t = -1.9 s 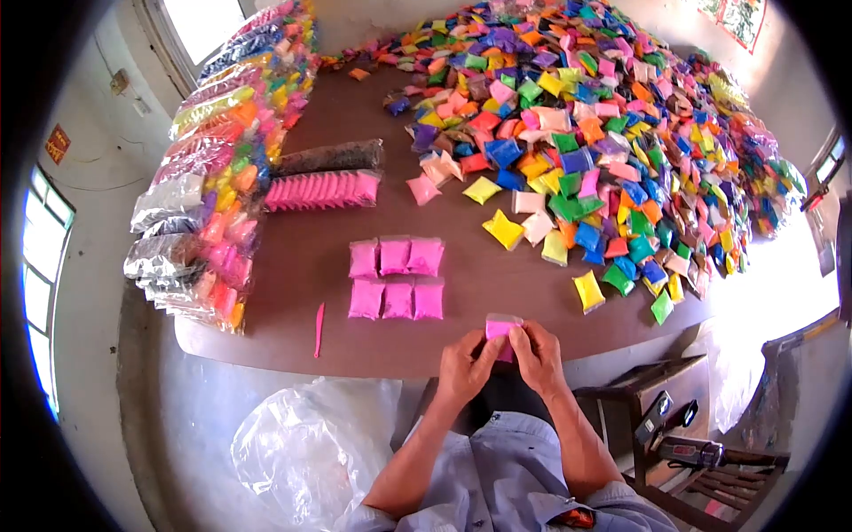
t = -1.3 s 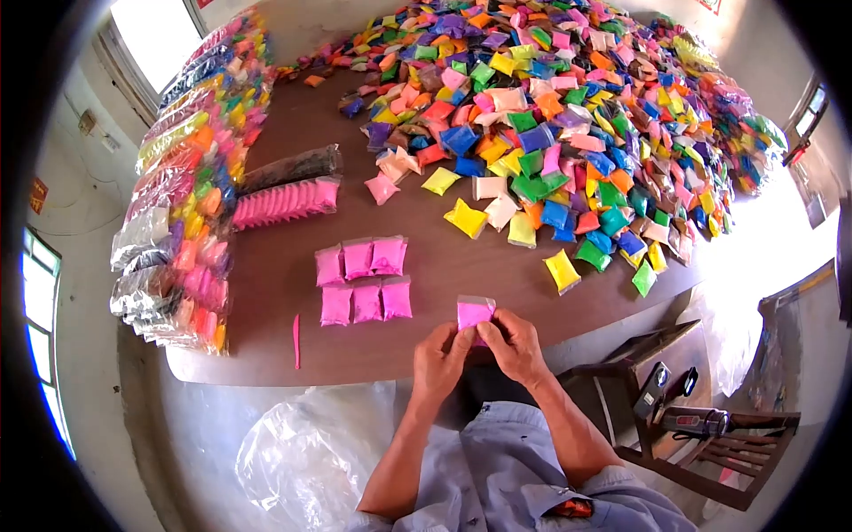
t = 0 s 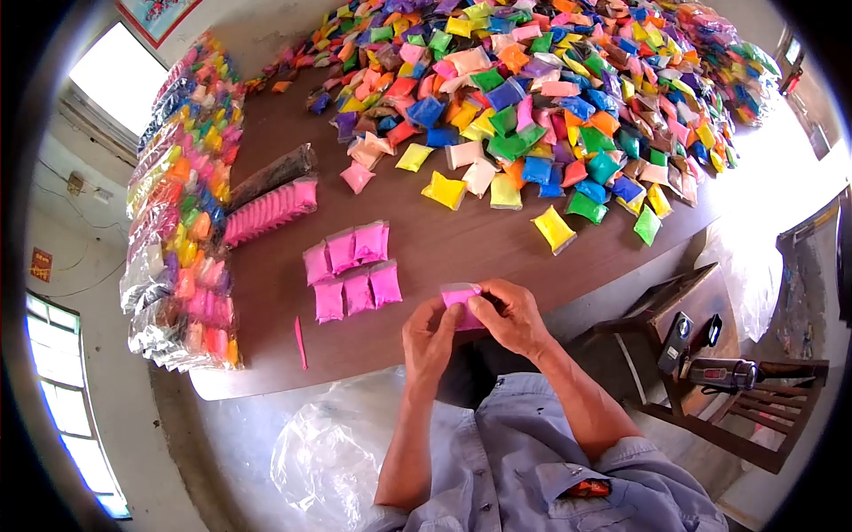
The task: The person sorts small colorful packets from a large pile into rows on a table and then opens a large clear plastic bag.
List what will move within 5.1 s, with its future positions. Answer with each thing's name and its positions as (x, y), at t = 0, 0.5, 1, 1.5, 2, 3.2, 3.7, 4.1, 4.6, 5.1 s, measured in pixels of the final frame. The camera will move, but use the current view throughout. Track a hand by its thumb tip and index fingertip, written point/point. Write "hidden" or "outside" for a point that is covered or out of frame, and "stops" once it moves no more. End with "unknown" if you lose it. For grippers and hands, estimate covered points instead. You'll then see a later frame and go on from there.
pink clay packet: (462, 305) (465, 318) (471, 329) (475, 320) (469, 317) (497, 282) (499, 282) stops
thin pink plastic tool: (301, 342) (301, 342) (301, 342) (301, 342) (301, 342) (289, 341) (452, 305) (474, 287) (498, 268) (487, 278)
left hand: (456, 306)/(454, 299) (454, 305)/(458, 303) (452, 304)/(461, 308) (451, 307)/(461, 315) (465, 319)/(460, 323) (289, 353)/(287, 352) (441, 322)/(441, 313) (480, 275)/(475, 275) (489, 272)/(483, 270) (485, 287)/(479, 288)
right hand: (474, 300)/(475, 293) (473, 303)/(472, 297) (476, 305)/(475, 313) (480, 298)/(479, 304) (481, 297)/(478, 302) (508, 318)/(518, 288) (511, 314)/(513, 298) (514, 311)/(515, 297) stops

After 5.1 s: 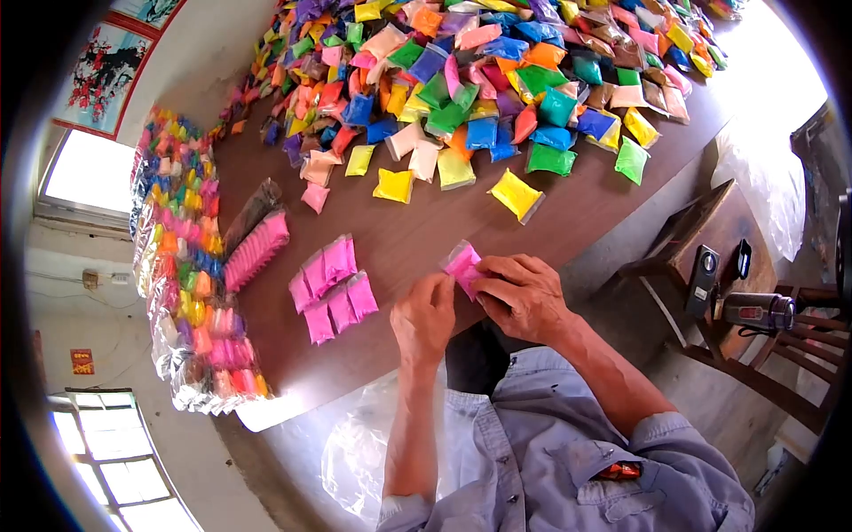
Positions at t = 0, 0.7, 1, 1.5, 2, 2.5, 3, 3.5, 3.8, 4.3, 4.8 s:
pink clay packet: (463, 267) (465, 270) (465, 270) (466, 269) (468, 271) (469, 272) (466, 275) (463, 273) (462, 273) (468, 293) (465, 290)
thin pink plastic tool: (451, 269) (440, 261) (440, 264) (431, 270) (440, 261) (437, 279) (440, 288) (448, 303) (421, 303) hidden hidden
left hand: (450, 280)/(446, 282) (436, 271)/(433, 273) (436, 274)/(433, 277) (429, 281)/(426, 282) (437, 270)/(434, 272) (438, 287)/(435, 290) (443, 298)/(438, 300) (447, 310)/(444, 313) (426, 310)/(423, 314) (454, 315)/(450, 319) (444, 309)/(442, 315)
right hand: (486, 297)/(480, 285) (487, 297)/(482, 289) (488, 296)/(483, 288) (487, 297)/(480, 282) (488, 296)/(483, 284) (486, 292)/(483, 280) (486, 282)/(476, 266) (481, 280)/(475, 266) (481, 280)/(475, 268) (483, 308)/(481, 275) (479, 310)/(485, 278)

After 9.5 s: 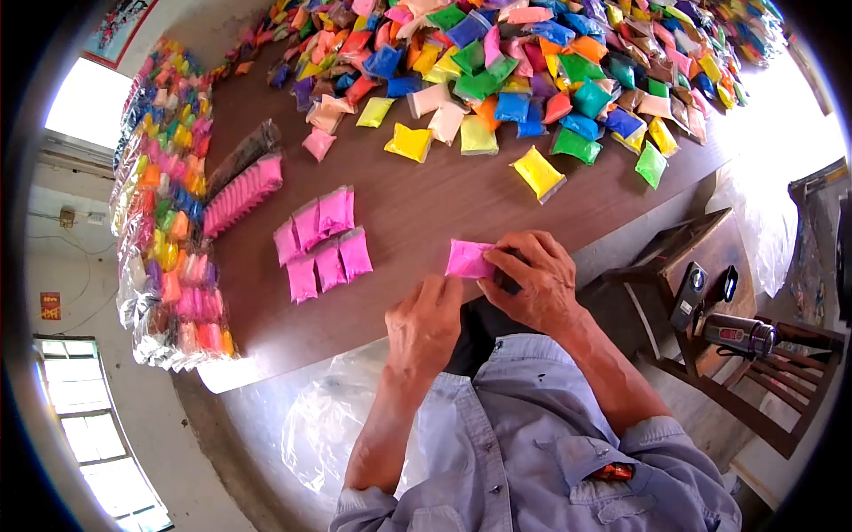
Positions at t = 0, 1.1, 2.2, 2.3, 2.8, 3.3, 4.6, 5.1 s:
pink clay packet: (470, 259) (476, 259) (491, 282) (491, 282) (494, 282) (491, 279) (463, 273) (452, 260)
thin pink plastic tool: hidden (467, 242) hidden hidden hidden hidden (267, 319) (268, 313)
left hand: (444, 292)/(449, 288) (455, 266)/(458, 265) (476, 297)/(474, 295) (463, 288)/(462, 286) (476, 283)/(476, 285) (472, 290)/(469, 289) (269, 326)/(268, 326) (267, 321)/(268, 320)
right hand: (491, 279)/(492, 256) (490, 278)/(497, 261) (513, 284)/(510, 293) (512, 286)/(509, 294) (512, 292)/(505, 292) (514, 290)/(507, 295) (478, 262)/(478, 258) (438, 290)/(443, 245)

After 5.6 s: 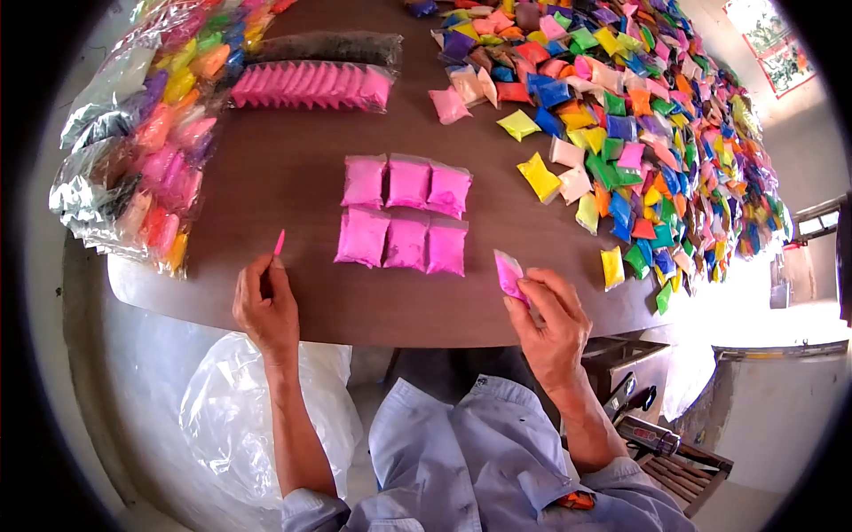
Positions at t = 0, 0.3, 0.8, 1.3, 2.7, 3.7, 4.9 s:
pink clay packet: (510, 277) (430, 240) (409, 235) stops
pink clay packet: (631, 156) (631, 156) (631, 156) (631, 156) (631, 156) (628, 199) (534, 257)
right hand: (511, 300)/(523, 283) (435, 270)/(436, 254) (408, 267)/(407, 249) (516, 292)/(524, 276) (566, 305)/(571, 289) (642, 211)/(644, 203) (552, 270)/(554, 262)

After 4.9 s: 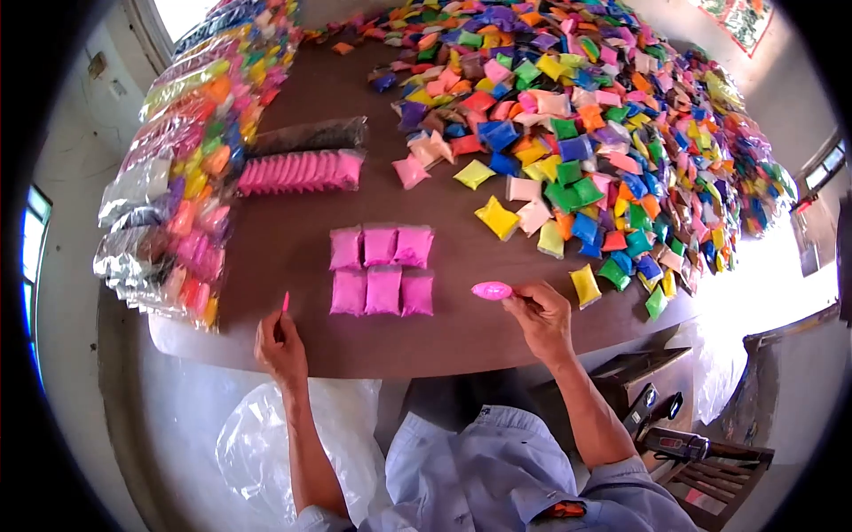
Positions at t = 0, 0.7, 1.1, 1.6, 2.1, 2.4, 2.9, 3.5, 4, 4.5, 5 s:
pink clay packet: (491, 290) (536, 265) (554, 256) (658, 252) (720, 254) (705, 245) (705, 245) hidden hidden hidden hidden
left hand: (281, 316)/(280, 314) (281, 316)/(279, 314) (280, 317)/(279, 314) (303, 305)/(295, 296) (307, 305)/(297, 298) (299, 307)/(291, 303) (276, 313)/(273, 311) (280, 316)/(278, 314) stops
right hand: (507, 298)/(509, 292) (556, 264)/(548, 255) (574, 259)/(568, 245) (661, 269)/(671, 255) (715, 266)/(724, 265) (698, 281)/(710, 276) (602, 304)/(615, 284) (585, 300)/(586, 287) stops

